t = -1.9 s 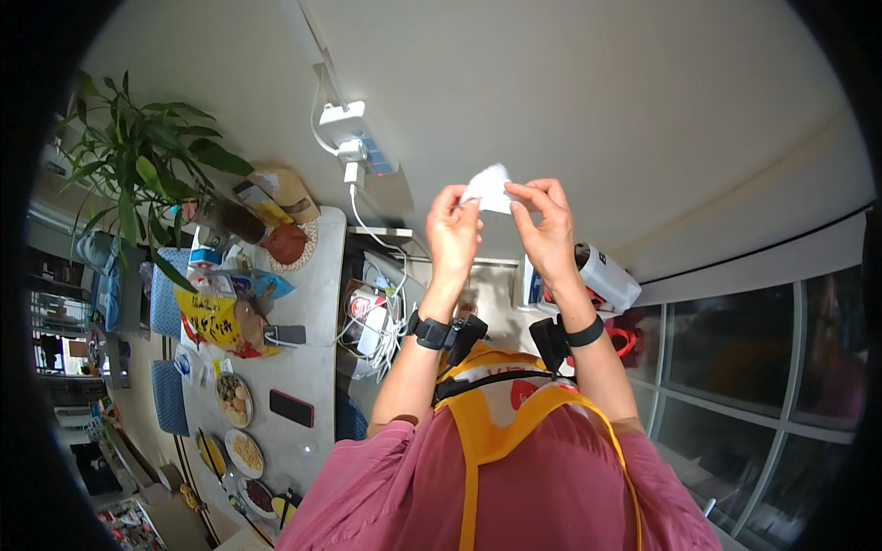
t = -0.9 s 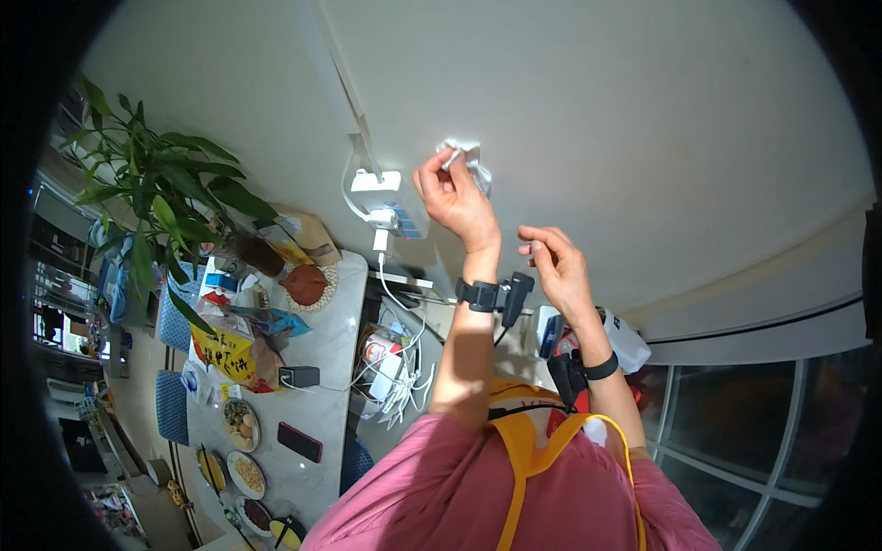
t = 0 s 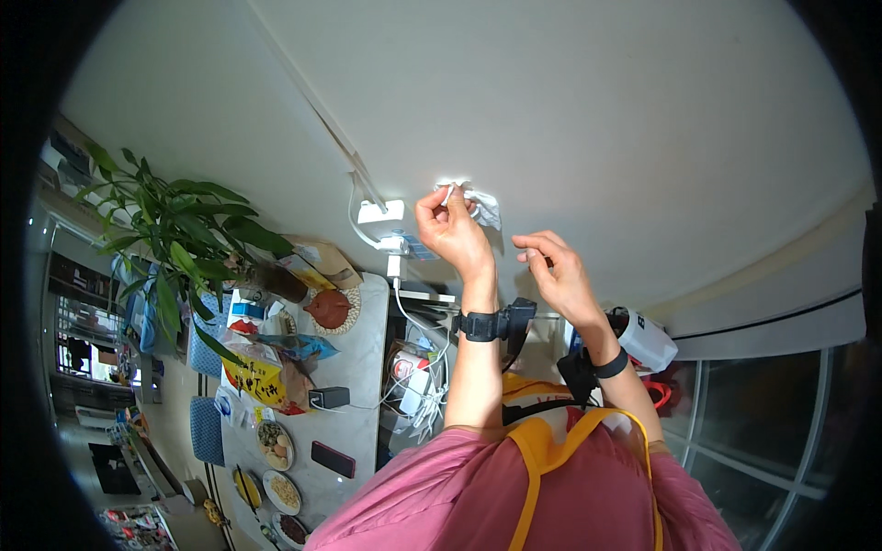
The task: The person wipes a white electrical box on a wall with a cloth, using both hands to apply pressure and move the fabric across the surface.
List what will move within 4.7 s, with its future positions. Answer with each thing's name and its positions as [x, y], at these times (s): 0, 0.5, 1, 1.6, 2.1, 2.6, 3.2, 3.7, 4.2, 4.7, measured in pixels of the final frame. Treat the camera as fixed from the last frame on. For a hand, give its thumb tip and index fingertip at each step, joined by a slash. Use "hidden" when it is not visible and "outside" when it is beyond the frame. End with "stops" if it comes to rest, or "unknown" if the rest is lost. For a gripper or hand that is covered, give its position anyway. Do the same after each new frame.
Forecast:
white cleaning wipe: [473, 200] [479, 203] [524, 182] [505, 171] [433, 150] [481, 187] [620, 235] [625, 187] [645, 176] [651, 149]
left hand: [453, 187]/[446, 190] [455, 190]/[450, 192] [511, 171]/[507, 173] [485, 155]/[480, 158] [398, 126]/[392, 131] [455, 164]/[450, 163] [602, 194]/[594, 206] [629, 206]/[634, 197] [624, 202]/[628, 167] [614, 196]/[644, 153]
right hand: [533, 249]/[517, 238] [553, 248]/[538, 238] [582, 248]/[567, 237] [582, 249]/[566, 239] [579, 249]/[564, 238] [560, 242]/[552, 228] [652, 235]/[642, 227] [658, 197]/[660, 187] [626, 221]/[653, 186] [640, 197]/[658, 156]

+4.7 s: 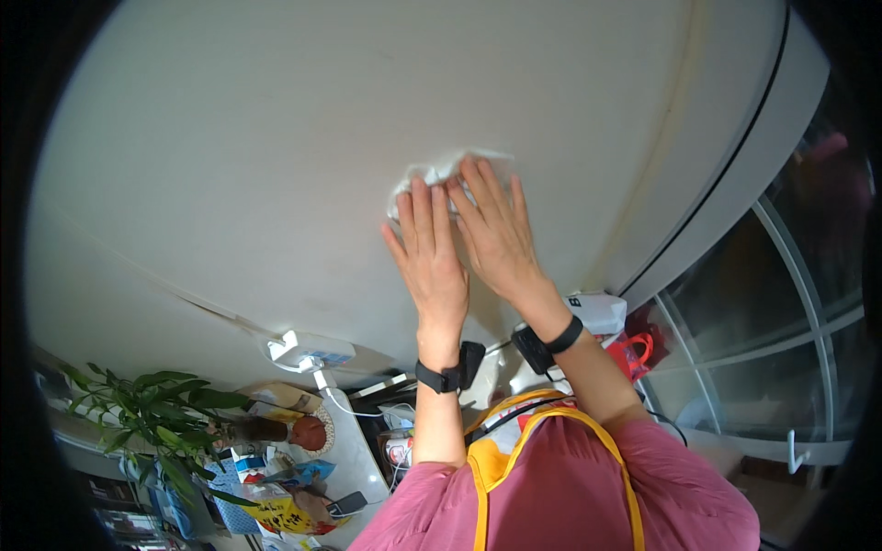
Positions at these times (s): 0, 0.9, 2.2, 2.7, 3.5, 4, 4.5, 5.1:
white cleaning wipe: [444, 178] [371, 158] [503, 188] [518, 166] [571, 191] [546, 194] [539, 185] [539, 171]
left hand: [438, 236]/[436, 188] [390, 215]/[356, 170] [462, 275]/[459, 231] [445, 272]/[434, 229] [404, 285]/[391, 245] [427, 278]/[416, 238] [404, 287]/[390, 250] [424, 278]/[417, 237]
right hand: [461, 221]/[451, 180] [403, 211]/[377, 163] [497, 225]/[508, 184] [497, 205]/[523, 162] [529, 209]/[564, 196] [503, 220]/[543, 194] [508, 205]/[543, 172] [509, 199]/[540, 173]

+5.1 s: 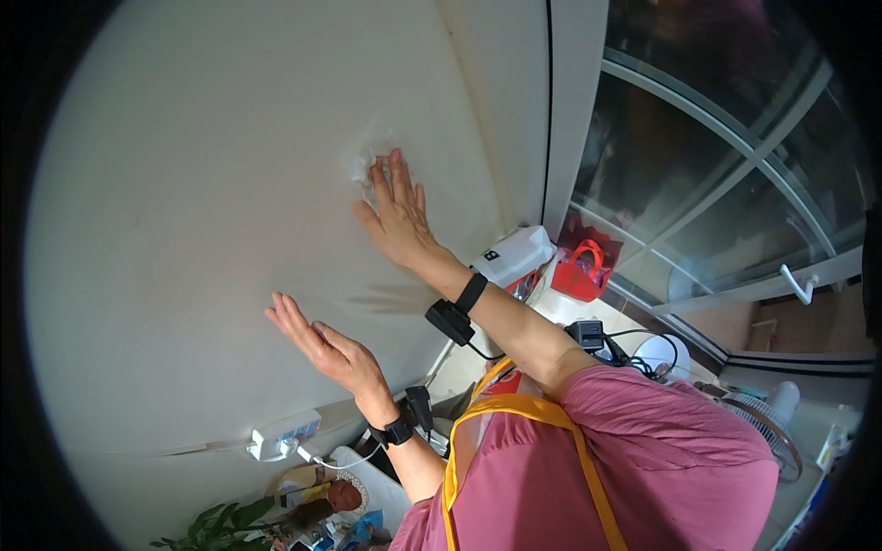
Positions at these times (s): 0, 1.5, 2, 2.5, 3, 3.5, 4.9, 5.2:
white cleaning wipe: [373, 163] [308, 124] [278, 160] [268, 186] [279, 213] [279, 229] [247, 279] [186, 295]
left hand: [315, 326]/[285, 295] [329, 175]/[297, 145] [308, 206]/[267, 186] [300, 228]/[252, 211] [324, 254]/[296, 236] [307, 248]/[267, 238] [290, 299]/[245, 294] [235, 311]/[186, 308]

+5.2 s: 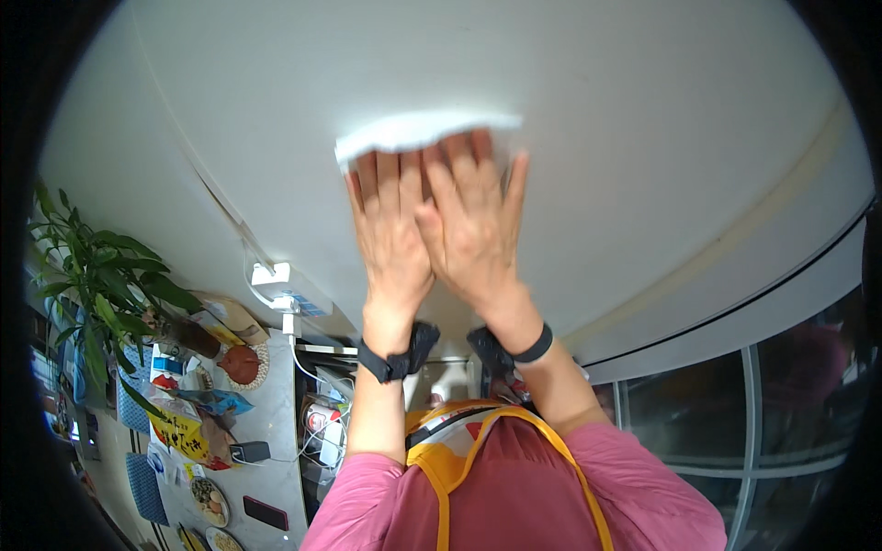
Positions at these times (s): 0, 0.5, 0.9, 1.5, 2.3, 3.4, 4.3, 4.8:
white cleaning wipe: [426, 135] [336, 157] [344, 148] [489, 219] [528, 241] [537, 196] [585, 220] [600, 241]
left hand: [434, 196]/[407, 140] [374, 222]/[329, 178] [396, 216]/[353, 167] [500, 256]/[480, 211] [505, 243]/[501, 234] [554, 243]/[550, 188] [587, 280]/[587, 235] [598, 293]/[603, 257]
right hand: [415, 205]/[429, 148] [344, 237]/[345, 189] [364, 233]/[368, 188] [488, 257]/[499, 222] [552, 265]/[554, 243] [524, 241]/[547, 195] [560, 257]/[590, 225] [577, 265]/[610, 241]

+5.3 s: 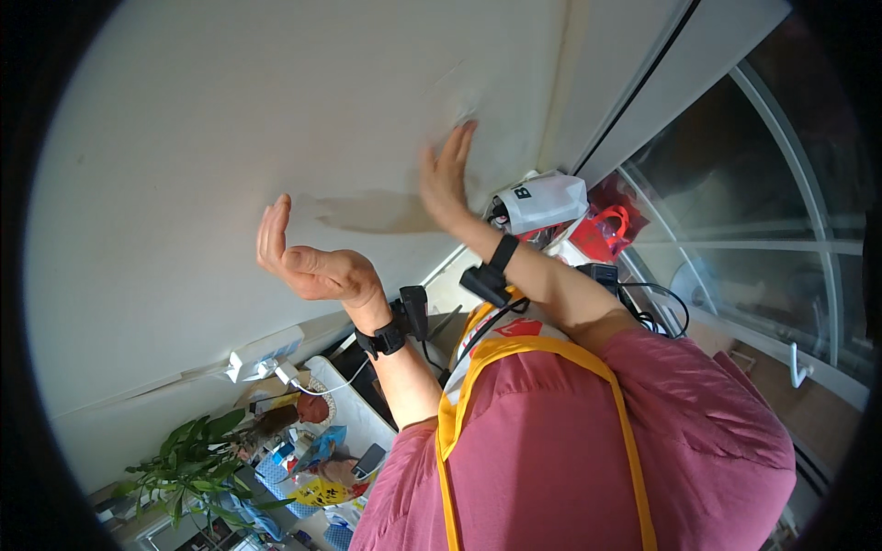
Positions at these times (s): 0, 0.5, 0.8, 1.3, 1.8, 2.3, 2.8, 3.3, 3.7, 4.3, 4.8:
white cleaning wipe: [460, 114] [497, 111] [426, 173] [337, 178] [331, 197] [330, 206] [330, 207] [312, 209] [281, 258] [224, 287] [229, 288]
left hand: [284, 253]/[284, 200] [260, 284]/[263, 229] [238, 307]/[241, 254] [293, 249]/[312, 224] [336, 238]/[329, 213] [342, 247]/[320, 225] [351, 231]/[322, 215] [343, 241]/[304, 219] [308, 282]/[268, 270] [259, 313]/[226, 300] [259, 316]/[231, 295]
right hand: [424, 142]/[467, 121] [471, 121]/[486, 119] [418, 167]/[424, 166] [362, 217]/[338, 184] [371, 223]/[336, 202] [364, 240]/[332, 217] [365, 230]/[333, 209] [349, 236]/[312, 217] [320, 275]/[280, 263] [278, 303]/[234, 298] [281, 299]/[240, 292]

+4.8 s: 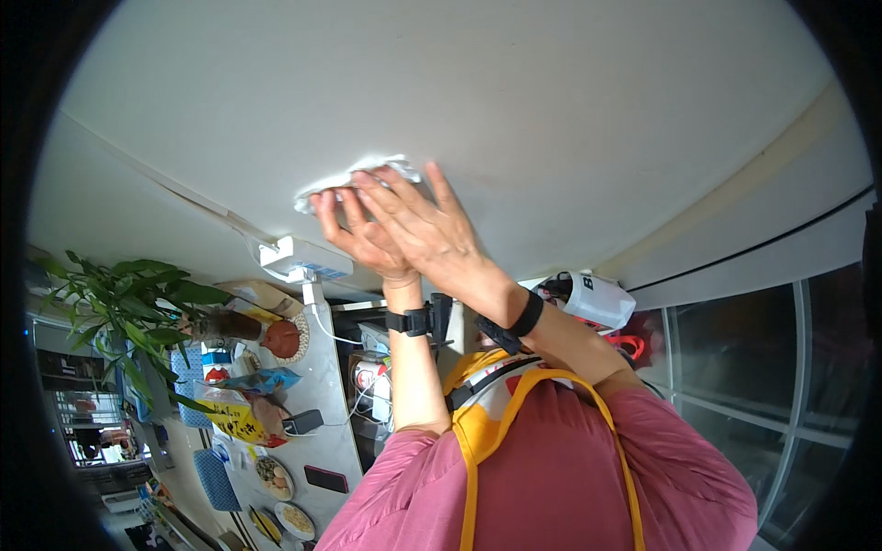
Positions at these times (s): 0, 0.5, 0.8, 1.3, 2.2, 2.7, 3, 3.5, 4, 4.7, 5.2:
white cleaning wipe: [357, 179] [407, 139] [356, 122] [280, 119] [214, 99] [217, 109] [220, 113] [322, 157] [287, 176] [260, 133] [227, 117]
left hand: [374, 226]/[348, 186] [426, 192]/[392, 145] [379, 176]/[334, 134] [313, 168]/[261, 130] [247, 146]/[197, 113] [250, 151]/[202, 118] [251, 159]/[206, 119] [305, 196]/[291, 176] [265, 185]/[253, 173] [282, 225]/[255, 162] [260, 217]/[211, 156]
right hand: [392, 228]/[367, 190] [435, 203]/[422, 155] [392, 193]/[369, 143] [338, 184]/[301, 139] [286, 168]/[244, 117] [290, 173]/[244, 125] [298, 177]/[251, 129] [368, 208]/[332, 172] [364, 193]/[316, 161] [285, 211]/[268, 153] [283, 184]/[241, 144]

